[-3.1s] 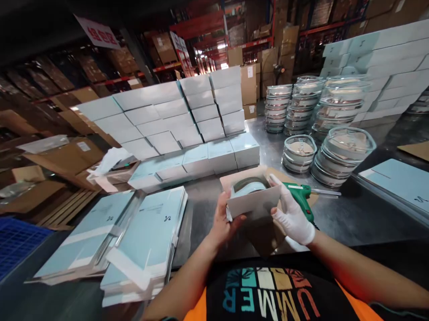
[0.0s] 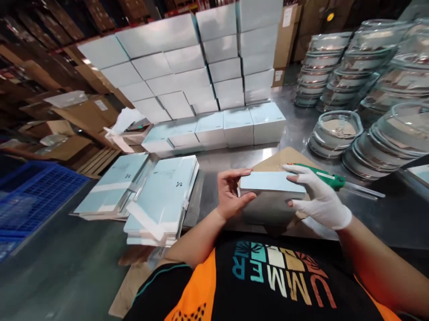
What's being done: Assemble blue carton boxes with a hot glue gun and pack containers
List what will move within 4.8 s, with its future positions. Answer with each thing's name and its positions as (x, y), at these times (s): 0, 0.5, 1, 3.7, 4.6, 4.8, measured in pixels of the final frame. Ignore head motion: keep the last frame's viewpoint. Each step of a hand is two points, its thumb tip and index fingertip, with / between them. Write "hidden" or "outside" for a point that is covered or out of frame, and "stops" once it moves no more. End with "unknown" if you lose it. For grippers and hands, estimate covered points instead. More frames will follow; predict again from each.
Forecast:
green hot glue gun: (324, 178) (324, 178) (324, 178) (324, 178) (327, 180) (350, 168)
light blue carton box: (271, 198) (268, 198) (244, 170) (157, 128) stops
light blue carton box: (164, 194) (164, 194) (164, 194) (260, 183) (248, 180) (250, 180)
left hand: (255, 197)/(246, 176) (261, 213)/(260, 178) (213, 176)/(216, 168) (253, 203)/(233, 171) (225, 179)/(217, 163) (232, 173)/(223, 159)
right hand: (285, 200)/(286, 180) (285, 199)/(280, 183) (271, 208)/(265, 184) (301, 197)/(282, 172) (329, 195)/(328, 186) (342, 190)/(348, 179)

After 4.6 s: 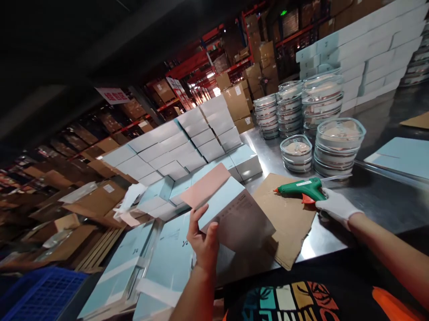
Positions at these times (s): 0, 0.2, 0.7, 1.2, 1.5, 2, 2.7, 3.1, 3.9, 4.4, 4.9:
green hot glue gun: (305, 189) (308, 174) (276, 216) (296, 175) (293, 190) stops
light blue carton box: (235, 214) (233, 214) (242, 207) (246, 218) (253, 218) (249, 217) (249, 213) (229, 185) (265, 149) (256, 190) (265, 215)
round lidded glass container: (296, 148) (296, 148) (296, 148) (296, 148) (296, 148) (296, 148) (296, 148) (296, 148) (291, 165) (308, 157) (266, 210)
left hand: (212, 220)/(205, 209) (215, 214)/(209, 205) (247, 212)/(234, 199) (233, 209)/(225, 198) (230, 208)/(227, 198) (241, 217)/(227, 200) (248, 224)/(244, 210) (209, 193)/(184, 165) (258, 170)/(270, 168) (251, 218)/(234, 199) (264, 238)/(250, 220)
right hand: (311, 201)/(308, 194) (311, 194)/(312, 183) (267, 221)/(272, 222) (287, 180)/(287, 191) (282, 180)/(284, 182) (265, 209)/(264, 192) (267, 215)/(251, 208) (273, 158)/(276, 143) (292, 154)/(286, 151) (310, 138)/(309, 140) (301, 201)/(288, 179)

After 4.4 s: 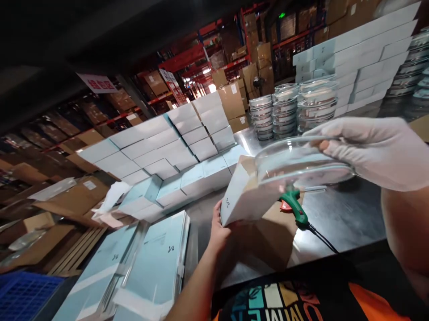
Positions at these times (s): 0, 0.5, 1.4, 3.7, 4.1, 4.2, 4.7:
green hot glue gun: (294, 202) (294, 202) (285, 195) (292, 193) (283, 198) stops
light blue carton box: (249, 194) (258, 221) (240, 219) (241, 229) (240, 226) (242, 229) (238, 233)
round lidded glass container: (303, 163) (255, 214) hidden hidden hidden hidden hidden
left hand: (242, 223)/(225, 202) (254, 245)/(241, 224) (228, 223)/(223, 210) (221, 222)/(219, 214) (218, 220)/(218, 212) (222, 222)/(223, 213) (228, 233)/(218, 221)
right hand: (311, 146)/(309, 148) (296, 212)/(284, 187) (293, 212)/(293, 209) (279, 203)/(281, 206) unknown

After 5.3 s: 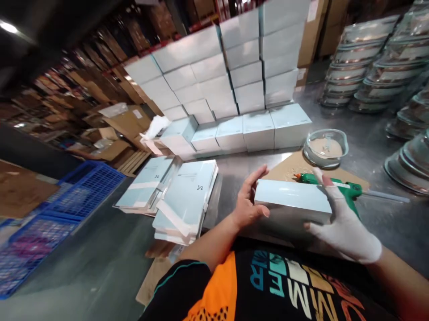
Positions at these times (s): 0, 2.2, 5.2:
light blue carton box: (292, 212) (203, 131) (203, 131)
light blue carton box: (188, 196) (289, 204) (307, 208)
left hand: (271, 215)/(268, 178) (271, 212)/(245, 154) (288, 198)/(275, 172)

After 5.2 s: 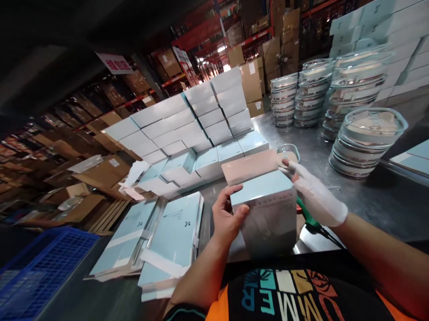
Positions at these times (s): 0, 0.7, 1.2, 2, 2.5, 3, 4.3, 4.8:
green hot glue gun: (306, 214) (306, 214) (306, 214) (306, 214) (306, 214) (306, 214) (298, 227) hidden
light blue carton box: (265, 210) (259, 219) (245, 210) (257, 189) (270, 211) (261, 214) (254, 202) (252, 204)
round lidded glass container: (288, 154) (288, 154) (288, 154) (319, 140) (266, 201) hidden hidden hidden
left hand: (247, 205)/(240, 188) (244, 215)/(247, 205) (230, 208)/(228, 182) (244, 220)/(226, 201) (263, 243)/(247, 214) (258, 241)/(246, 214) (259, 224)/(246, 209) (255, 223)/(243, 207)
right hand: (285, 175)/(275, 165) (280, 207)/(265, 201) (269, 170)/(262, 158) (346, 127)/(342, 133) (303, 223)/(297, 185) (279, 202)/(276, 187) (282, 227)/(290, 234) unknown

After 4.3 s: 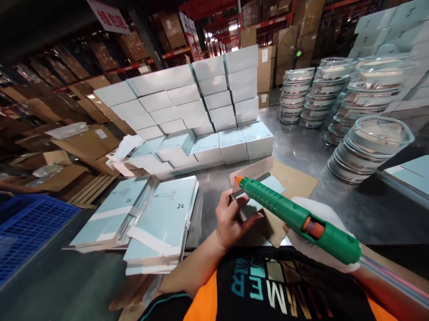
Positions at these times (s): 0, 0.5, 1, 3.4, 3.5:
green hot glue gun: (300, 221) hidden hidden (315, 181) (315, 181)
light blue carton box: (258, 192) (255, 194) (250, 200) (264, 177) hidden
left hand: (261, 214)/(249, 198) (257, 213)/(245, 196) (233, 196)/(231, 186) unknown

